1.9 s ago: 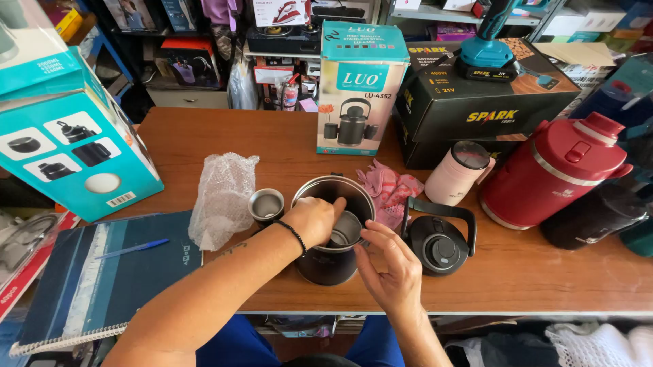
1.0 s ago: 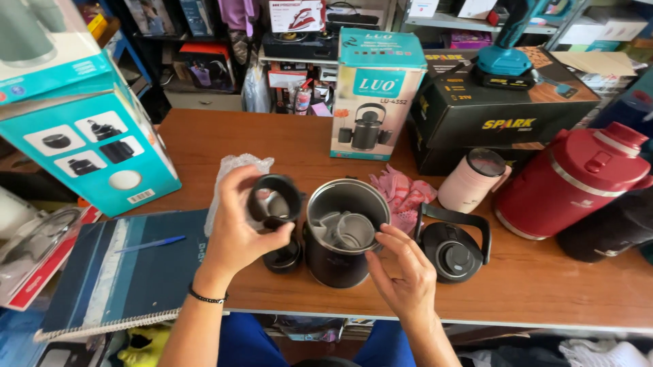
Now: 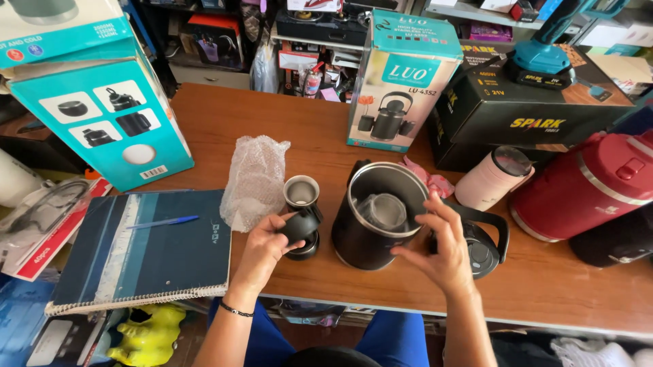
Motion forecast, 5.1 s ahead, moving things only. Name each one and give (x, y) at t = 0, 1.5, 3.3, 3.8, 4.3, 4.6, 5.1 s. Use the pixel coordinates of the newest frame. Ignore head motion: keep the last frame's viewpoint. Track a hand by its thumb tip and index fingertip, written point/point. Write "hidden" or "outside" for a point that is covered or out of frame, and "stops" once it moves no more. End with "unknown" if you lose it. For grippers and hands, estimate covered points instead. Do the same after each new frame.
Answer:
large black steel jug: (377, 217) (382, 213) (387, 208) (385, 209) (390, 210) (397, 210) (394, 217)
black plastic ring holder: (300, 225) (329, 228) (349, 209) stops
clear plastic bag: (371, 208) (371, 208) (371, 208) (371, 208) (371, 208) (371, 208) (390, 199)
left hand: (289, 239)/(283, 226) (319, 260)/(325, 212) unknown
right hand: (392, 247)/(419, 218) (373, 250)/(419, 217) (380, 249)/(426, 215) (377, 250)/(422, 214) (377, 244)/(421, 216) (375, 240)/(422, 217) (374, 240)/(416, 216)

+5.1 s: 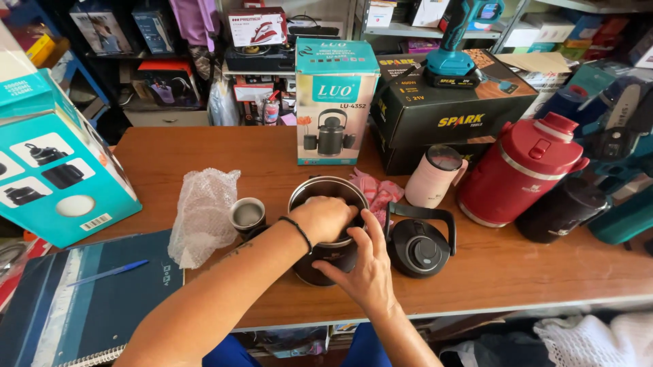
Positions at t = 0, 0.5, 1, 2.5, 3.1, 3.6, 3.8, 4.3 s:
large black steel jug: (326, 236) (328, 240) (322, 242) (327, 220) stops
small black steel bottle: (334, 222) (335, 216) (315, 185) (285, 281) (311, 284) (301, 284) (293, 279) (297, 287)
clear plastic bag: (318, 219) (322, 209) (326, 197) (293, 280) (295, 290) (287, 290) (277, 283) (290, 292)
left hand: (347, 225)/(348, 221) (320, 237)/(335, 203) (295, 215)/(307, 162) (300, 311)/(252, 229) (312, 325)/(288, 253) (304, 321)/(270, 257) (290, 295)/(256, 254) (286, 303)/(259, 269)
right hand: (317, 262)/(351, 231) (318, 263)/(352, 230) (316, 263)/(351, 229) (330, 283)/(289, 267) (329, 278)/(307, 262) (309, 297)/(321, 264) (334, 297)/(333, 277) (294, 327)/(317, 320)

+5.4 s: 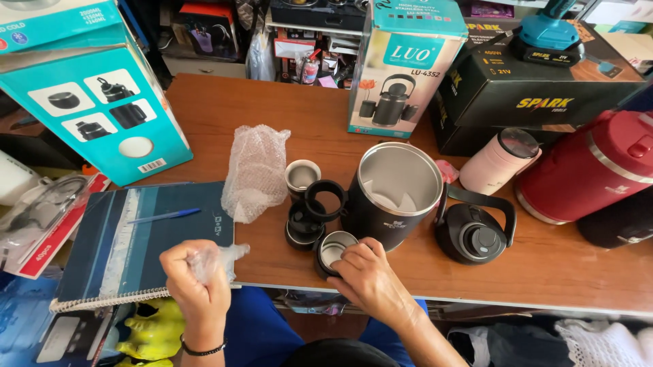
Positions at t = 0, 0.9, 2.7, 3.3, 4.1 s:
large black steel jug: (392, 197) (392, 197) hidden (402, 211) (402, 210)
black plastic ring holder: (324, 200) (324, 200) (324, 200) (344, 215) (348, 197)
small black steel bottle: (336, 256) (346, 266) stops
clear plastic bag: (214, 263) (274, 235) (419, 164) (413, 203) (413, 203)
black flip-top lid: (303, 224) (303, 224) (303, 224) (309, 230) (316, 238)
left hand: (212, 255)/(198, 253) (255, 237)/(263, 234) (393, 191)/(398, 193) (346, 205)/(356, 194) (313, 247)/(311, 231)
right hand: (328, 277)/(335, 268) (378, 225)/(418, 189) unknown

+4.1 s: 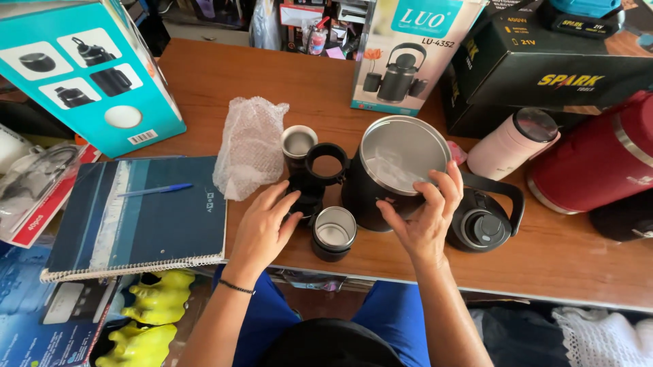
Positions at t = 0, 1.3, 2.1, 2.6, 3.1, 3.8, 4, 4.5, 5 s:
large black steel jug: (393, 173) (397, 167) (395, 164) stops
small black steel bottle: (334, 233) (334, 233) (334, 233) (334, 233) (334, 233) (334, 233) (334, 235) (343, 245) (351, 248)
black flip-top lid: (305, 202) (303, 200) (303, 200) (304, 198) (299, 194) (359, 229) (354, 234) (361, 245) (376, 254)
small black steel tumbler: (299, 147) (297, 147) (284, 158) stops
left hand: (301, 211)/(299, 195) (305, 173)/(297, 149) (289, 180)/(286, 168) (298, 214)/(300, 201) (295, 216)/(293, 212) (341, 271)/(307, 215) (352, 269)/(316, 212) (353, 262)/(343, 221) (355, 274)/(344, 217)
right hand: (377, 199)/(419, 184) (380, 190)/(421, 176) (375, 184)/(417, 169) (380, 184)/(418, 165) (387, 205)/(430, 184) (354, 256)/(371, 209) (354, 258)/(354, 209) (364, 268)/(350, 221) (383, 275)/(369, 236)

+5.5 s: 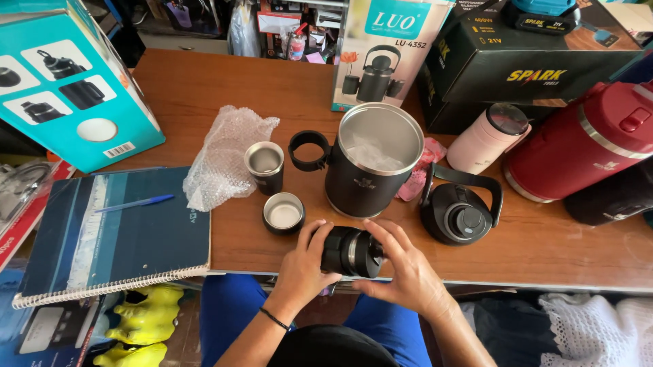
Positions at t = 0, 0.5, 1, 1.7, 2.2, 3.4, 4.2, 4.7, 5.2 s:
small black steel bottle: (342, 251) (340, 251) (340, 251) (341, 250) (340, 250) (336, 247) (329, 251) stops
black flip-top lid: (368, 255) (367, 256) (364, 255) (367, 251) (367, 251) (357, 247) (344, 240) (343, 242) (339, 240)
left hand: (337, 277)/(331, 226) (336, 276)/(329, 226) (337, 276)/(330, 227) (337, 274)/(330, 227) (337, 276)/(328, 226) (337, 272)/(324, 224) (345, 272)/(319, 230) stops
right hand: (354, 286)/(365, 224) (368, 274)/(357, 246) (356, 280)/(352, 234) (352, 268)/(373, 233) (353, 277)/(370, 221) (355, 284)/(366, 218) (356, 272)/(367, 249) (350, 268)/(360, 250) (348, 274)/(357, 247)

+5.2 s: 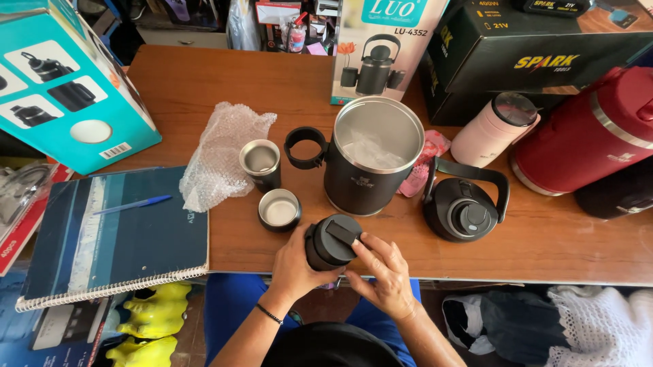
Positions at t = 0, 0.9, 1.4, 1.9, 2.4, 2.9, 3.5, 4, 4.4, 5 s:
small black steel bottle: (325, 248) (322, 260) (323, 260) (324, 251) (354, 243) (450, 199) (443, 171) (440, 169) stops
black flip-top lid: (339, 238) (338, 254) (335, 253) (326, 214) (369, 225) (476, 180) (459, 152) (454, 149) stops
left hand: (342, 270)/(315, 227) (335, 286)/(323, 235) (336, 284)/(322, 235) (328, 272)/(328, 238) (362, 268)/(340, 218) (372, 247)/(353, 203) (375, 199)/(376, 157) (374, 195)/(374, 157) stops
right hand: (348, 273)/(356, 245) (348, 266)/(335, 233) (337, 225)/(331, 228) (362, 234)/(348, 201) (343, 266)/(377, 207) (443, 215)/(476, 170) (435, 189)/(463, 140) (433, 189)/(457, 136) stops

